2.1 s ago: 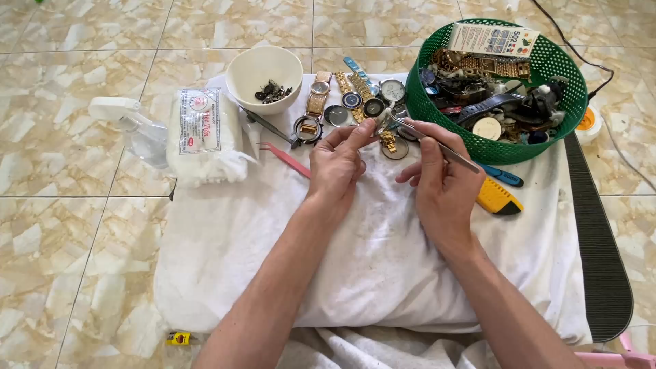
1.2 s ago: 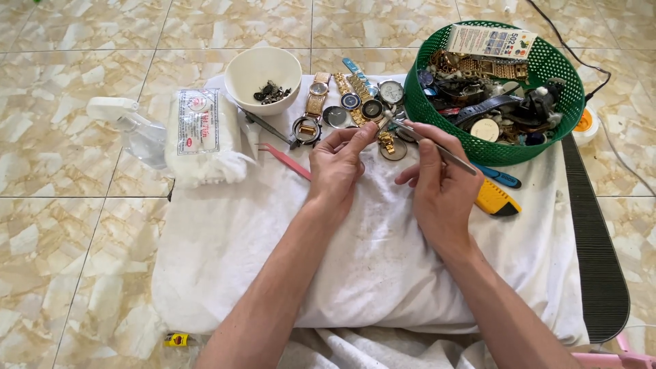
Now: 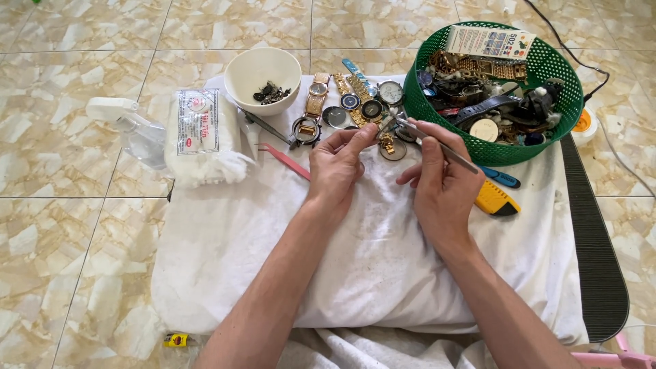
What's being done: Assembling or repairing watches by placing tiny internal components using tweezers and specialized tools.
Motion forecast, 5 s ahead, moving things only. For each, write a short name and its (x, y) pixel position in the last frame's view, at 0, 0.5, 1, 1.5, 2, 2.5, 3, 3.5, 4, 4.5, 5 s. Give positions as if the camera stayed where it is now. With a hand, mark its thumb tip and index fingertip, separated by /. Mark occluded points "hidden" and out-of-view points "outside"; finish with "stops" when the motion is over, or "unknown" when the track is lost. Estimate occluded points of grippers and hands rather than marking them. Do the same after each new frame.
silver metal tweezers: (436, 145) (428, 151) (434, 149) (431, 151) (426, 155) (432, 156) (414, 155) (412, 156) (408, 155) (400, 160) (403, 156)
round silver watch case: (385, 125) (382, 124) (383, 123) (378, 119) (366, 116) (367, 114) (362, 110) (362, 112) (363, 117) stops
left hand: (373, 125)/(368, 135) (370, 122)/(367, 134) (370, 121)/(367, 135) (366, 126)/(368, 131) (356, 122)/(361, 131) (354, 124)/(360, 127) (349, 121)/(353, 124) (348, 122)/(351, 127) (353, 122)/(355, 124) stops
right hand: (430, 135)/(416, 124) (418, 141)/(404, 130) (426, 140)/(412, 129) (422, 144)/(408, 133) (415, 150)/(402, 138) (420, 147)/(407, 131) (405, 149)/(393, 134) (403, 150)/(393, 131) (400, 149)/(388, 129) (390, 153)/(379, 135) (397, 151)/(385, 133)

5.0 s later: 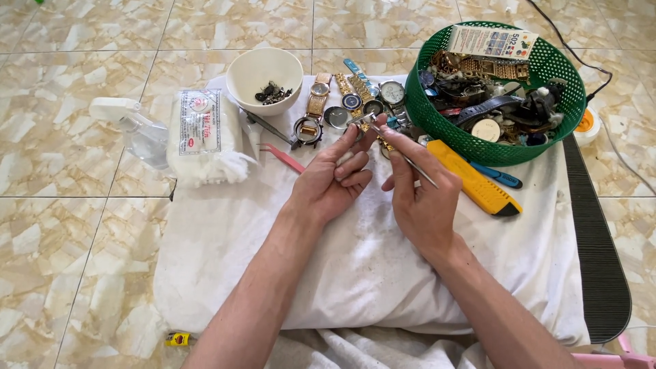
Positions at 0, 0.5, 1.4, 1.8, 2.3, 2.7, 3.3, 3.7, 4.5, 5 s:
silver metal tweezers: (402, 155) (403, 154) (404, 156) (399, 158) (408, 156) (407, 157) (414, 154) stops
right hand: (396, 150)/(384, 132) (397, 149)/(386, 132) (397, 150)/(384, 132) (391, 152)/(379, 135) (400, 151)/(386, 135) (398, 151)/(385, 133) (404, 149)/(391, 132) (407, 145)/(397, 125) stops

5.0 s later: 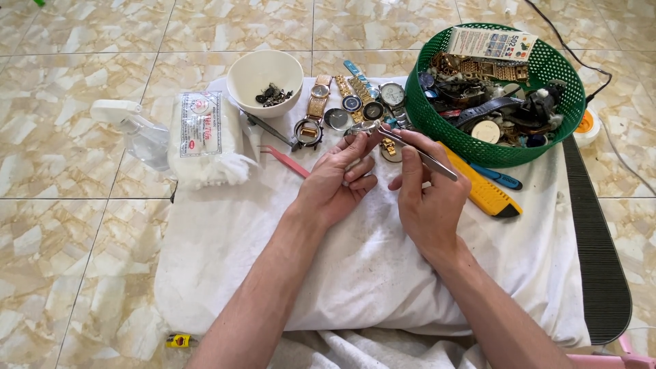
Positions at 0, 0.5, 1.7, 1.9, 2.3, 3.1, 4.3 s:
right hand: (408, 147)/(401, 128) (410, 148)/(401, 130) (416, 145)/(407, 130) (415, 145)/(406, 130) (415, 145)/(403, 134) (414, 146)/(400, 134) (401, 150)/(389, 135)

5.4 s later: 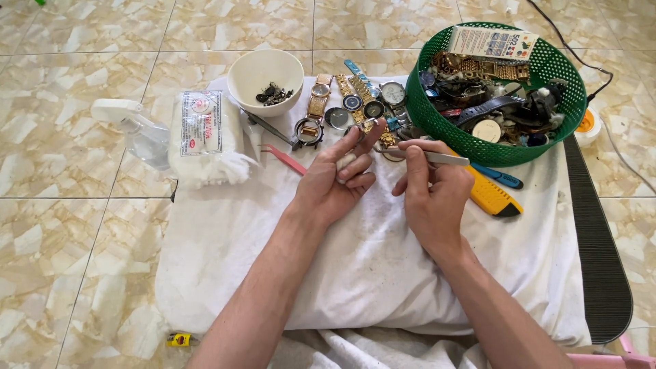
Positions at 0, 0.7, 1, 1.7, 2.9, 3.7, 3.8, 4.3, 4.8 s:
silver metal tweezers: (421, 156) (429, 153) (426, 152) (423, 152) (427, 151) (433, 147) (433, 147) (438, 146) (432, 146)
round silver watch case: (364, 125) (364, 123) (363, 123) (361, 140) (363, 144) (363, 147) (364, 150) (364, 144) (364, 144)
small white cotton wad: (346, 161) (347, 159) (349, 160) (353, 167) hidden hidden hidden hidden (333, 146)
left hand: (355, 122)/(358, 131) (350, 123)/(356, 130) (350, 120)/(361, 126) (355, 129)/(361, 138) (364, 123)/(361, 126) (386, 160)/(376, 131) (393, 164)/(383, 138) (340, 122)/(350, 145) (320, 114)/(340, 113)
right hand: (413, 145)/(396, 145) (420, 142)/(401, 145) (418, 144)/(400, 145) (415, 144)/(399, 146) (420, 141)/(399, 145) (429, 138)/(408, 137) (429, 138)/(408, 138) (439, 137)/(418, 138) (428, 139)/(409, 141)

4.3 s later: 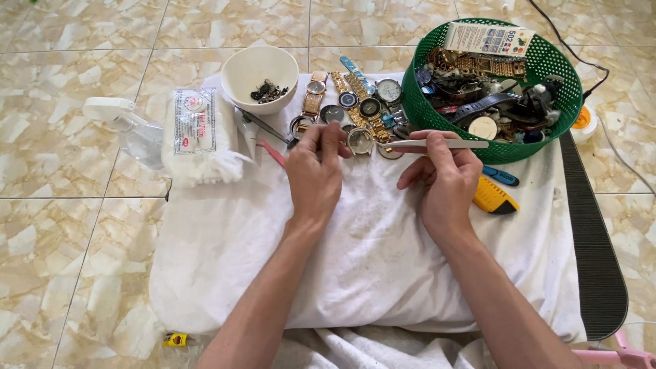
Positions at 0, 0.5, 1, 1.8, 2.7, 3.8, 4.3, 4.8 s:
round silver watch case: (360, 141) (360, 141) (360, 141) (360, 141) (361, 138) (357, 147) (310, 123) (292, 121)
left hand: (337, 120)/(347, 143) (317, 112)/(337, 111) (331, 147)/(305, 111) (308, 131)/(323, 120) (361, 149)/(355, 162) (352, 145)/(350, 163) (308, 131)/(315, 142) (286, 127)/(298, 138)
right hand: (437, 135)/(415, 136) (425, 136)/(407, 139) (424, 136)/(405, 139) (421, 136)/(403, 141) (426, 135)/(405, 140) (423, 135)/(405, 140) stops

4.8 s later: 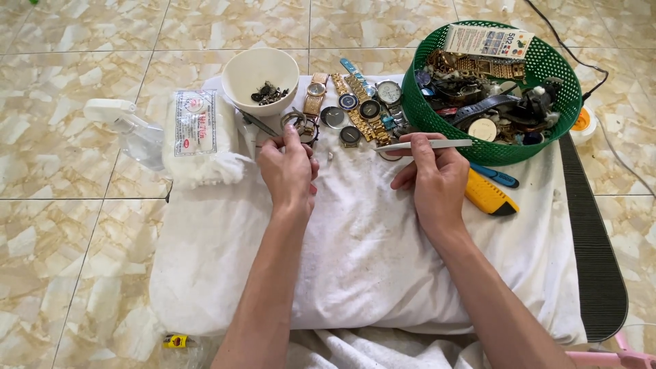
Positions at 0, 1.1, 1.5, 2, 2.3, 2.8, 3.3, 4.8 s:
clear round watch glass: (333, 117) (335, 115) (336, 115) (357, 114) (356, 119) (360, 122) (362, 123) (337, 117)
left hand: (287, 128)/(298, 140) (344, 117)/(332, 115) (344, 117)/(343, 125) (367, 113)/(366, 135) (361, 115)/(371, 134) (362, 117)/(375, 143) (364, 124)/(367, 121) (333, 125)/(345, 122)
right hand: (419, 137)/(401, 141) (420, 137)/(403, 143) (424, 136)/(402, 144) (402, 133)/(390, 145) (396, 137)/(393, 141) (412, 128)/(397, 151) (400, 143)/(403, 142) (397, 141)/(393, 145)

